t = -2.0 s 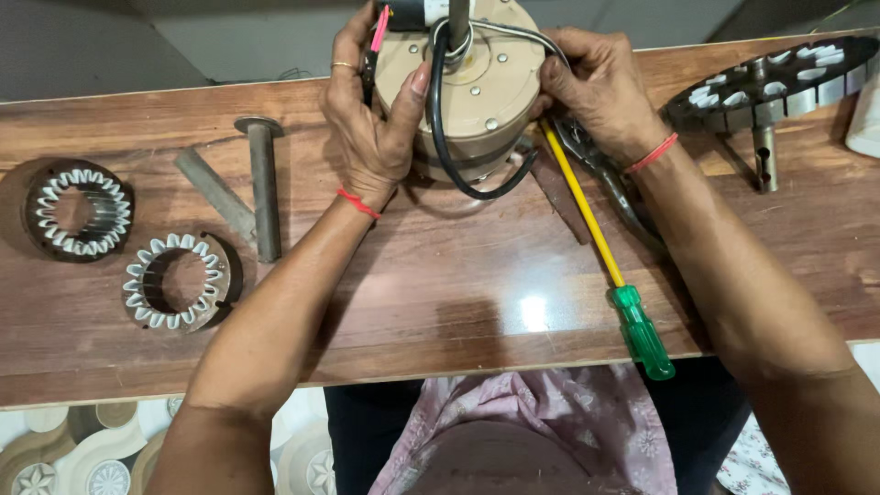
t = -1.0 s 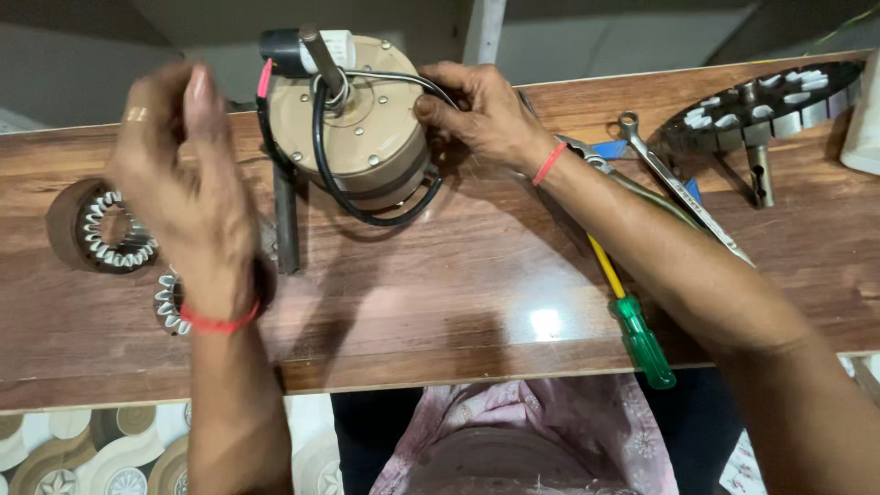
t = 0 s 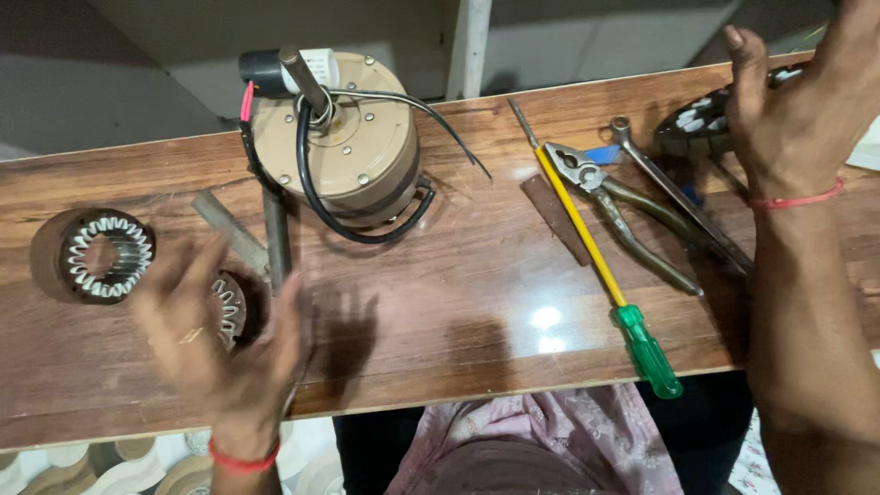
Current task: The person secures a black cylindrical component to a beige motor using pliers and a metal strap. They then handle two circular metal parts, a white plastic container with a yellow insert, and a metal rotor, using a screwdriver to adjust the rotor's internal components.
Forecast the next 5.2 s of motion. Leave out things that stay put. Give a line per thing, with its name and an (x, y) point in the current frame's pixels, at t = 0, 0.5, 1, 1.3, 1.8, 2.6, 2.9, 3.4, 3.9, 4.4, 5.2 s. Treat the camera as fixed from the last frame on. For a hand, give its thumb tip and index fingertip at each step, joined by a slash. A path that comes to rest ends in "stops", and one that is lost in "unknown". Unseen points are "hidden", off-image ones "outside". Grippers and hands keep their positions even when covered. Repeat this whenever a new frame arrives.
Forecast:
thin stator ring with wide white slots: (217, 311) (213, 323) (510, 210) (518, 199) (522, 183) (513, 184) (503, 183) (505, 180) (508, 179) (507, 180) (506, 187)
left hand: (304, 263)/(217, 222) (273, 323)/(153, 263) (524, 262)/(503, 142) (539, 242)/(516, 133) (530, 204)/(501, 145) (511, 171)/(505, 152) (497, 164)/(498, 145) (502, 164)/(501, 144) (507, 164)/(502, 142) (504, 163)/(500, 143) (511, 171)/(512, 158)
right hand: (758, 64)/(816, 14) (595, 103)/(625, 65) (525, 179)/(526, 159) (518, 201)/(513, 156) (538, 198)/(522, 141) (545, 158)/(522, 155) (523, 175)/(546, 126) (518, 182)/(549, 166) (523, 174)/(551, 169) (519, 178)/(549, 166) (522, 171)/(522, 134)

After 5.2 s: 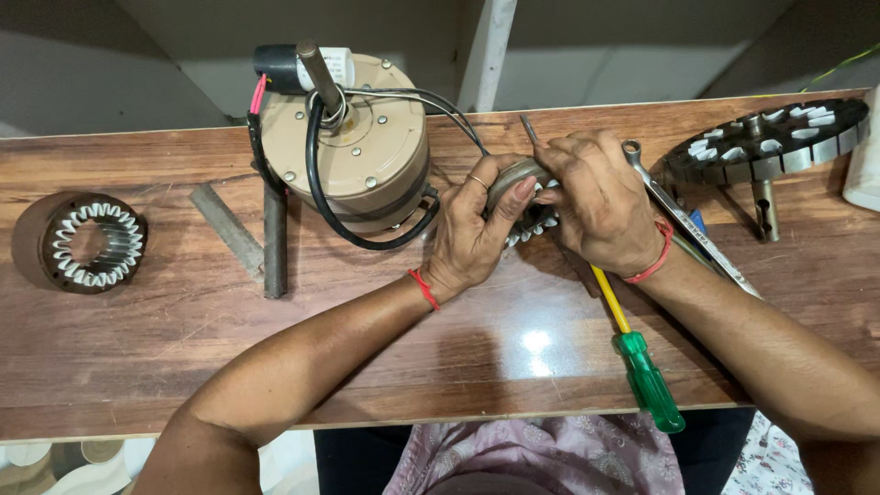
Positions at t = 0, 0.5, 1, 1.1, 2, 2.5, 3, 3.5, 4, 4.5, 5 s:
thin stator ring with wide white slots: (525, 199) (530, 200) (536, 202) (536, 198) (527, 205) (518, 210) (517, 209) (544, 196) (603, 140) (579, 161) (572, 170)
thick stator ring with narrow white slots: (95, 242) (95, 242) (95, 242) (95, 242) (95, 242) (95, 242) (100, 243) (467, 286) (528, 248) (510, 224) (508, 221)
left hand: (528, 184)/(529, 171) (518, 180)/(521, 173) (514, 175)/(524, 161) (516, 182)/(524, 161) (538, 219)/(518, 177) (351, 191)/(292, 142) (127, 218)/(107, 227) (469, 251)/(465, 220) (492, 160)/(520, 190) (476, 166)/(495, 174) (489, 174)/(490, 166)
right hand: (538, 185)/(541, 148) (541, 191)/(543, 151) (547, 184)/(547, 158) (545, 190)/(550, 152) (536, 233)/(533, 169) (551, 206)/(529, 156) (544, 202)/(524, 159) (581, 184)/(555, 142) (630, 130)/(632, 100) (593, 140)/(601, 119) (583, 147)/(587, 124)

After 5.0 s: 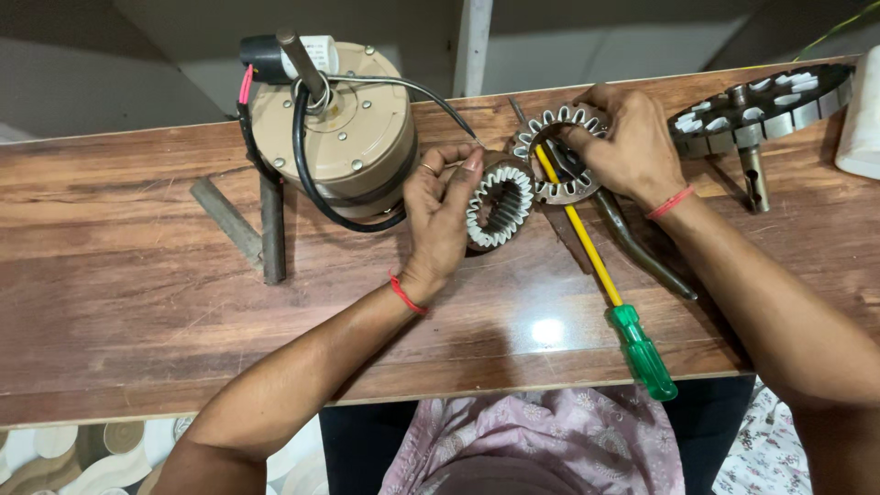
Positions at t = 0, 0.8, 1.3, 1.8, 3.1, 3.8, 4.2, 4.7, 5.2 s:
thin stator ring with wide white slots: (562, 154) (564, 158) (565, 152) (565, 151) (530, 173) (562, 161) (549, 181) (540, 194) (484, 262)
thick stator ring with narrow white slots: (495, 203) (480, 196) (483, 191) (483, 190) (474, 201) (471, 234) (464, 261) (474, 265) (362, 284)
left hand: (478, 160)/(479, 152) (470, 146)/(473, 142) (472, 144)/(475, 141) (470, 144)/(475, 144) (474, 149)/(468, 154) (504, 193)/(486, 195) (511, 220)/(484, 223) (507, 324)/(497, 210) (400, 310)/(388, 298)
right hand: (572, 131)/(576, 108) (521, 224)/(531, 201) (525, 221)/(537, 197) (518, 215)/(533, 197) (523, 189)/(519, 127) (546, 212)/(546, 121) (538, 232)/(529, 130) (534, 252)/(517, 140) (479, 324)/(461, 202)

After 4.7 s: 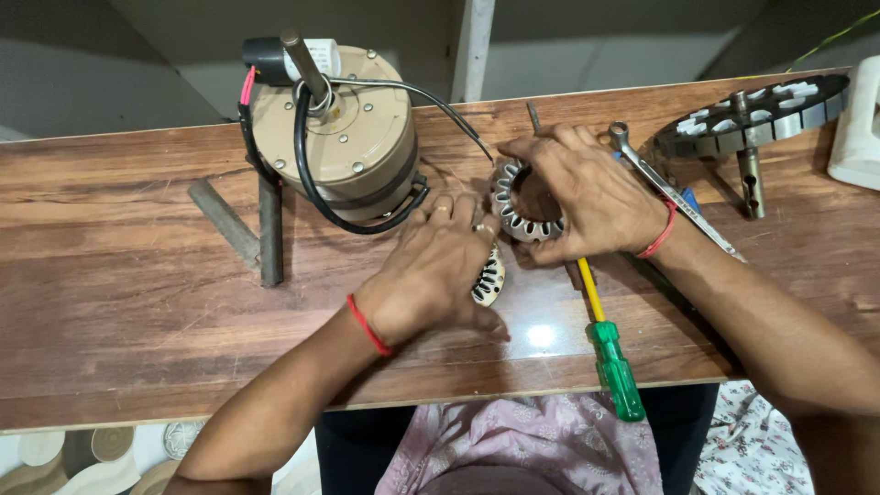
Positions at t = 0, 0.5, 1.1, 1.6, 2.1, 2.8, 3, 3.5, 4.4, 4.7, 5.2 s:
thin stator ring with wide white slots: (532, 198) (478, 266) (455, 276) (404, 276) (373, 284) (367, 282) (358, 287) (353, 292) stops
thick stator ring with narrow white slots: (465, 271) (352, 289) (244, 292) stops
white extension reel with yellow socket: (858, 127) (858, 127) hidden hidden hidden (505, 203) (503, 215) (492, 206) (491, 145) (496, 149) (525, 171)
left hand: (499, 329)/(489, 214) (391, 314)/(378, 302) (500, 350)/(526, 247) (447, 334)/(467, 280) (419, 334)/(447, 284) (408, 336)/(429, 295) (418, 337)/(418, 303) (504, 284)/(526, 225) (461, 148)/(443, 120) (473, 166)/(455, 133) (498, 194)/(492, 162)
right hand: (526, 256)/(508, 144) (470, 329)/(452, 206) (689, 156)/(705, 91) unknown

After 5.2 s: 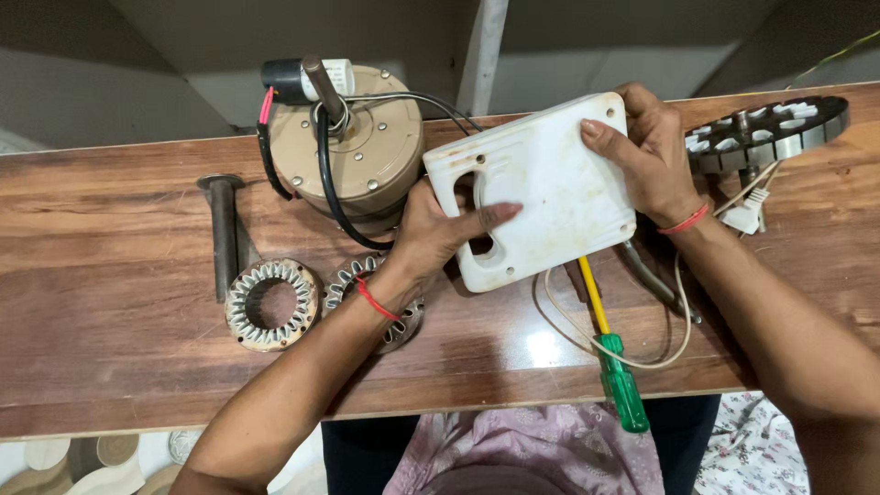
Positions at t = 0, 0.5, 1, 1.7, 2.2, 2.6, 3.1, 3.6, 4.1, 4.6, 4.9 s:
white extension reel with yellow socket: (536, 190) (534, 193) (540, 204) (542, 206) (535, 200) (534, 191) (585, 136) (531, 196) (522, 181) (526, 173) (521, 173)
left hand: (508, 207)/(502, 175) (505, 235)/(499, 178) (505, 233)/(488, 178) (515, 236)/(495, 181) (512, 227)/(486, 170) (495, 212)/(487, 155) (505, 219)/(464, 143) (498, 225)/(483, 154) (493, 193)/(471, 138) (491, 192)/(469, 132) (488, 189)/(464, 130)
right hand: (586, 127)/(592, 121) (713, 65)/(612, 124) (641, 109)/(605, 145) (634, 107)/(599, 144) (632, 99)/(590, 130) (602, 123)/(594, 99) (661, 159)/(677, 83) (593, 220)/(599, 195) (531, 241)/(555, 185) (540, 233)/(613, 85) (538, 233)/(573, 120)

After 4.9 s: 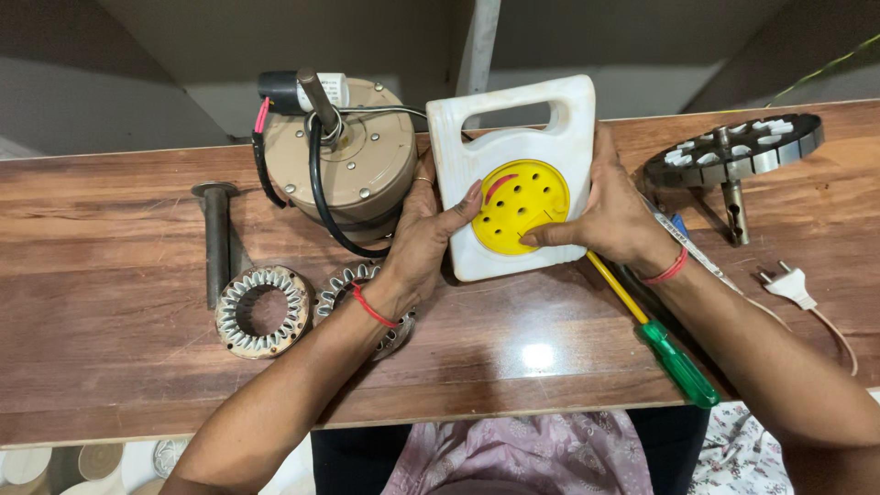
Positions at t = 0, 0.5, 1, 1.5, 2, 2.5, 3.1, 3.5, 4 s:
right hand: (531, 240)/(565, 129) (549, 231)/(558, 120) (537, 243)/(565, 116) (556, 235)/(562, 112) (556, 212)/(592, 92) (560, 190)/(580, 107) (493, 284)/(492, 203) (505, 280)/(496, 223) (501, 284)/(493, 225)

